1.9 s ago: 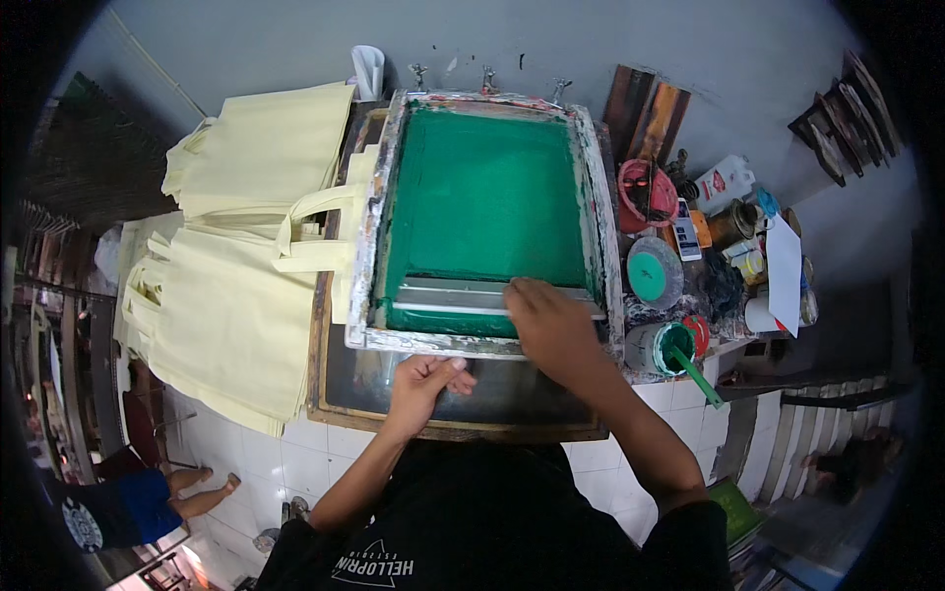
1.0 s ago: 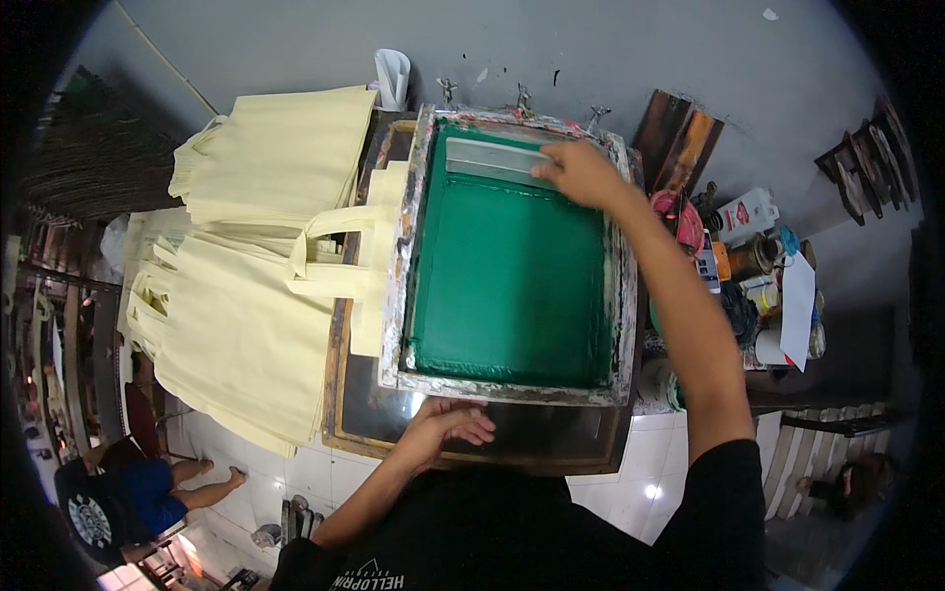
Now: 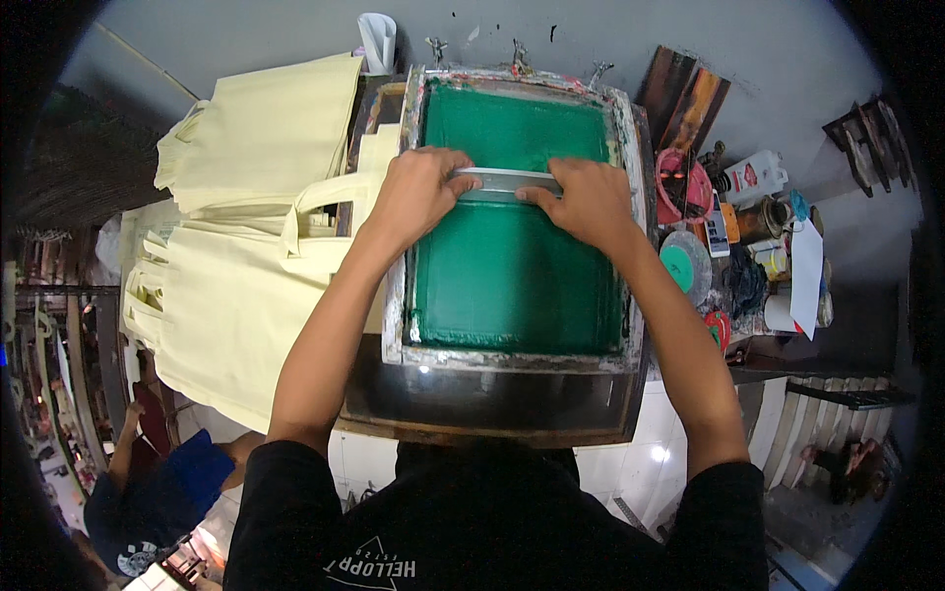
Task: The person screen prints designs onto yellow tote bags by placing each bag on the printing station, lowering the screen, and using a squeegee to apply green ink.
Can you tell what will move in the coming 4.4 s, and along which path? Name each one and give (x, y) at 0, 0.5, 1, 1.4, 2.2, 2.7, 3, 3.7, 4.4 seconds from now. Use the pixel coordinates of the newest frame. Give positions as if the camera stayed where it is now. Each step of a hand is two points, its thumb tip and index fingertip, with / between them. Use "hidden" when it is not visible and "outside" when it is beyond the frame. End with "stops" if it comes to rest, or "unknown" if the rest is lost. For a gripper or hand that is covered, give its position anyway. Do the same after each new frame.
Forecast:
metal squeegee: (505, 182) (510, 329) (560, 155) hidden hidden hidden hidden (528, 307) (513, 220)
printing screen frame with green ink: (514, 222) (514, 222) (512, 170) (548, 2) outside (551, 2) (557, 0) (523, 216) (513, 215)
yellow tote bag: (372, 163) (372, 163) (372, 163) (496, 229) (191, 381) (191, 381) hidden hidden hidden
yellow tote bag: hidden hidden hidden hidden (480, 225) (490, 224) (487, 223) (374, 227) (374, 227)
left hand: (471, 181)/(466, 171) (461, 359)/(448, 313) (384, 298)/(267, 217) (379, 251)/(354, 232) (615, 205)/(587, 147) (629, 214)/(595, 149) (632, 212)/(594, 148) (497, 369)/(502, 377) (491, 376)/(496, 382)
right hand: (520, 195)/(562, 187) (536, 342)/(553, 330) (682, 210)/(698, 170) unknown

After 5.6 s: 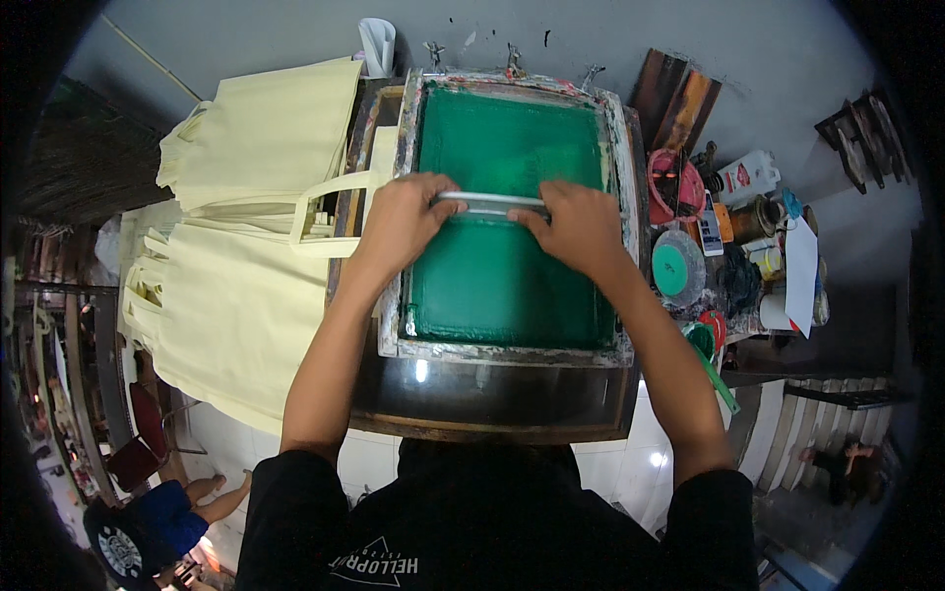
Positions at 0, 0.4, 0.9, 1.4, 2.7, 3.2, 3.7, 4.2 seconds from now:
metal squeegee: (495, 204) (502, 327) (531, 267) hidden hidden hidden hidden hidden
printing screen frame with green ink: (509, 219) (509, 219) (524, 186) (538, 12) outside outside (564, 4) (551, 6)
yellow tote bag: (381, 160) (381, 160) (436, 190) (501, 228) (65, 425) hidden hidden hidden
yellow tote bag: hidden hidden hidden (265, 131) (270, 131) (265, 132) (398, 235) (463, 249)
yellow tote bag: hidden hidden hidden hidden hidden hidden (401, 240) (470, 253)
left hand: (461, 206)/(452, 195) (449, 342)/(444, 317) (413, 334)/(270, 259) (385, 247)/(351, 224) (322, 191)/(324, 163) (246, 147)/(244, 142) (499, 326)/(522, 292) (581, 219)/(573, 176)
right hand: (512, 217)/(551, 209) (524, 337)/(544, 324) (610, 291)/(612, 262) outside unknown

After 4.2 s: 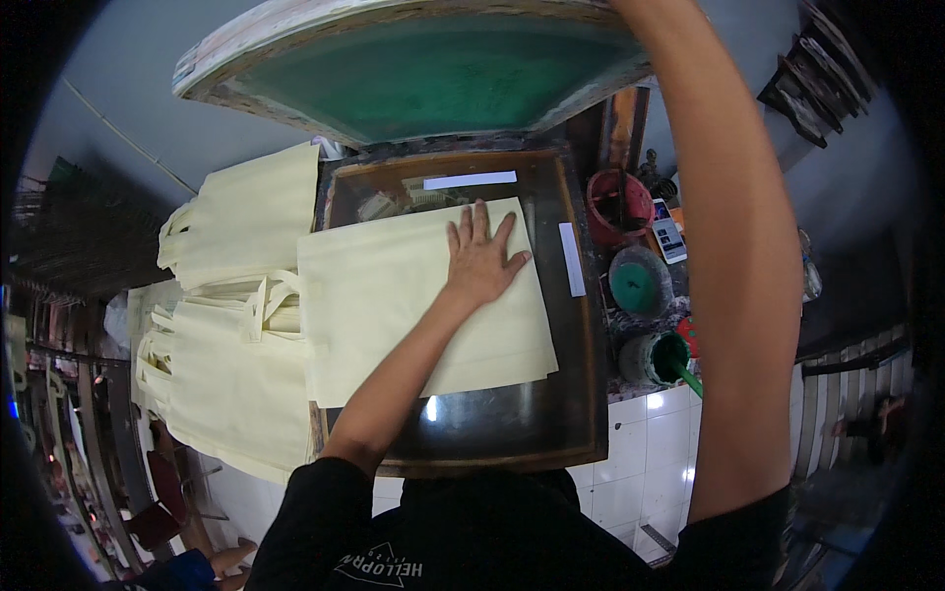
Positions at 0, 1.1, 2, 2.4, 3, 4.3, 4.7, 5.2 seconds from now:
metal squeegee: hidden hidden (462, 342) (461, 302) (445, 155) (466, 368) (405, 243) hidden
printing screen frame with green ink: (436, 74) (432, 76) (459, 256) (461, 262) (462, 262) (462, 262) (425, 221) (434, 76)
yellow tote bag: (425, 303) (448, 278) (337, 286) (337, 286) (337, 286) (337, 286) (337, 286) (427, 282)
yellow tote bag: (428, 306) (450, 281) hidden hidden hidden hidden hidden hidden
left hand: (526, 257)/(512, 218) (566, 238)/(540, 186) (451, 402)/(457, 415) (451, 407)/(455, 424) (422, 320)/(431, 315) (406, 399)/(378, 349) (339, 342)/(261, 280) (312, 309)/(301, 304)
right hand: outside outside (489, 347)/(497, 338) (479, 307)/(487, 299) (447, 160)/(476, 148) (490, 379)/(496, 363) (509, 256)/(502, 221) outside

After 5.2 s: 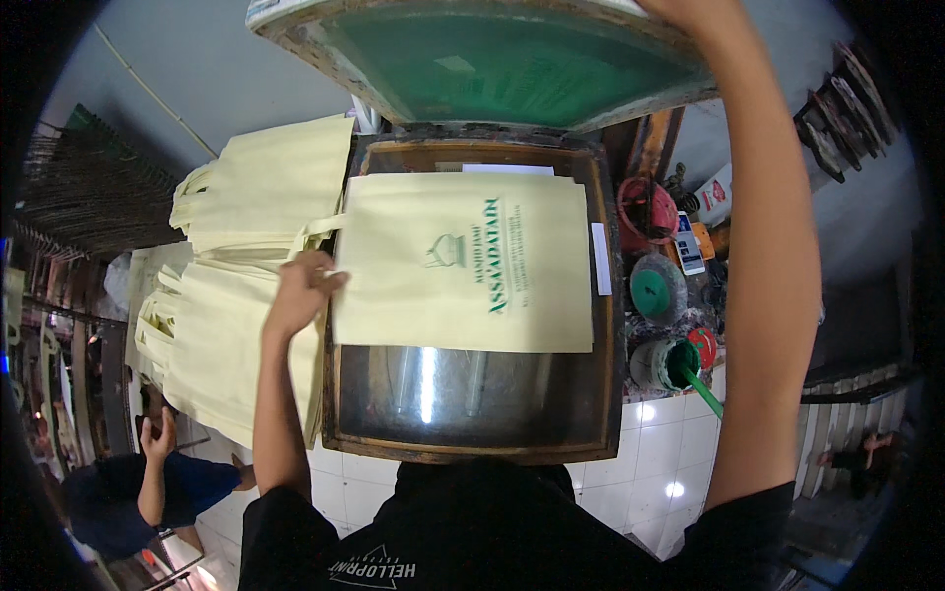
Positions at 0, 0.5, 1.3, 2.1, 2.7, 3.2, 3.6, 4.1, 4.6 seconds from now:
metal squeegee: hidden hidden hidden (495, 305) (493, 212) (490, 154) (481, 189) (477, 314) (491, 351)
printing screen frame with green ink: (495, 62) (496, 55) (502, 60) (489, 247) stops
yellow tote bag: (464, 263) (273, 332) (273, 332) hidden hidden hidden hidden hidden hidden
yellow tote bag: hidden (468, 263) (470, 264) (369, 259) stops
left hand: (334, 280)/(322, 274) (531, 251)/(516, 199) (595, 238)/(564, 186) (480, 387)/(487, 399) (479, 400)/(485, 402) (456, 267)/(458, 254) (443, 188)/(438, 179) (433, 319)/(427, 309) (416, 387)/(350, 326)
right hand: outside outside outside (510, 322)/(522, 316) (502, 224)/(514, 210) (492, 163)/(522, 152) (490, 200)/(528, 190) (491, 327)/(529, 313) (523, 357)/(539, 349)

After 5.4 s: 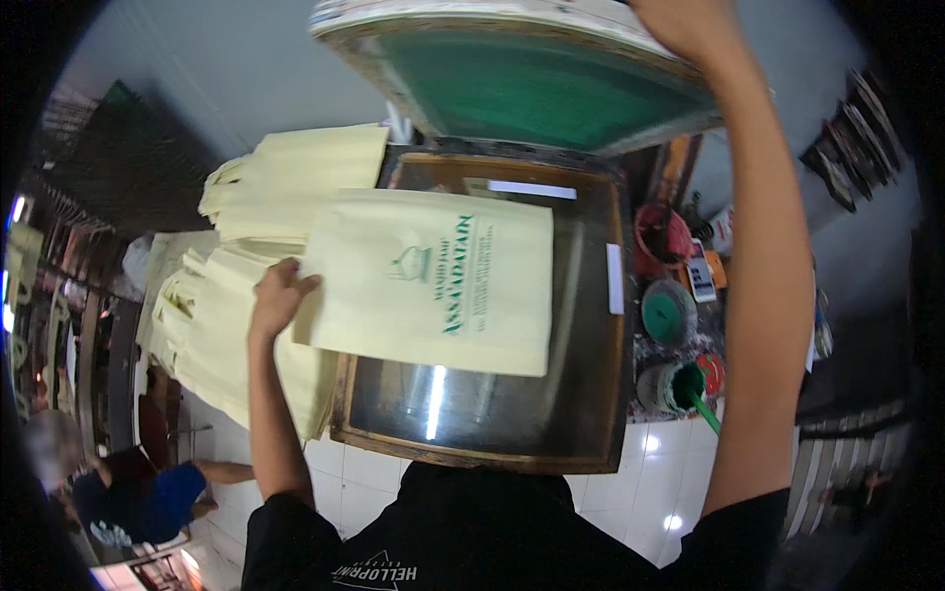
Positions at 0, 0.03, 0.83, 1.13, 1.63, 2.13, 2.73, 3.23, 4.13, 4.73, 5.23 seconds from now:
metal squeegee: hidden hidden hidden hidden hidden hidden hidden hidden (511, 327) (500, 344) (510, 160)
printing screen frame with green ink: (524, 81) (528, 80) (569, 62) (557, 60) (555, 74) (530, 74) (507, 74) (511, 80) (511, 261) stops
yellow tote bag: (428, 281) (410, 282) (212, 347) (212, 347) (212, 347) hidden hidden hidden hidden hidden hidden
yellow tote bag: (307, 177) (307, 177) (307, 177) (295, 181) (403, 273) (466, 287) (482, 285) (487, 286) (376, 278) stops
small bunch of yellow tote bags: hidden hidden hidden hidden (407, 279) (465, 293) (479, 292) (484, 292) hidden hidden hidden
left hand: (314, 277)/(300, 271) (292, 280)/(280, 276) (363, 230)/(357, 223) (296, 187)/(300, 190) (491, 361)/(492, 345) (588, 278)/(579, 240) (601, 261)/(587, 211) (607, 261)/(580, 210) (473, 389)/(478, 398) (475, 395)/(477, 411) (463, 401)/(481, 407)
right hand: outside outside outside outside outside outside outside outside (528, 337)/(544, 328) (510, 347)/(535, 344) (519, 169)/(534, 155)

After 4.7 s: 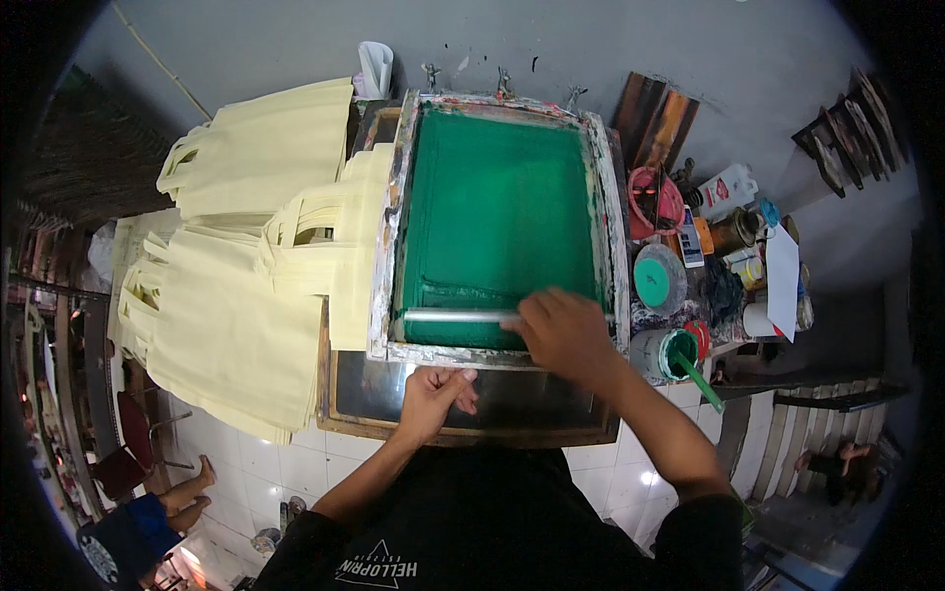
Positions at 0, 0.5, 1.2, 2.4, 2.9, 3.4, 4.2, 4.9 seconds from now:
metal squeegee: (496, 316) (499, 117) (493, 168) (522, 165) hidden hidden hidden (526, 285)
printing screen frame with green ink: (499, 222) (498, 227) (498, 227) (492, 188) (549, 40) (562, 29) (568, 30) (503, 223)
yellow tote bag: (354, 248) (354, 248) (354, 248) (354, 248) (476, 219) (255, 271) (255, 271) hidden
small bunch of yellow tote bags: hidden hidden hidden hidden (463, 322) (470, 249) (430, 249) (366, 251)
left hand: (469, 370)/(471, 386) (460, 379)/(478, 384) (460, 165)/(452, 155) (395, 277)/(311, 208) (346, 230)/(327, 223) (525, 234)/(493, 179) unknown
right hand: (507, 319)/(534, 316) (510, 127)/(524, 113) (506, 185)/(543, 174) (619, 209)/(636, 189) outside outside outside (551, 307)/(580, 297)

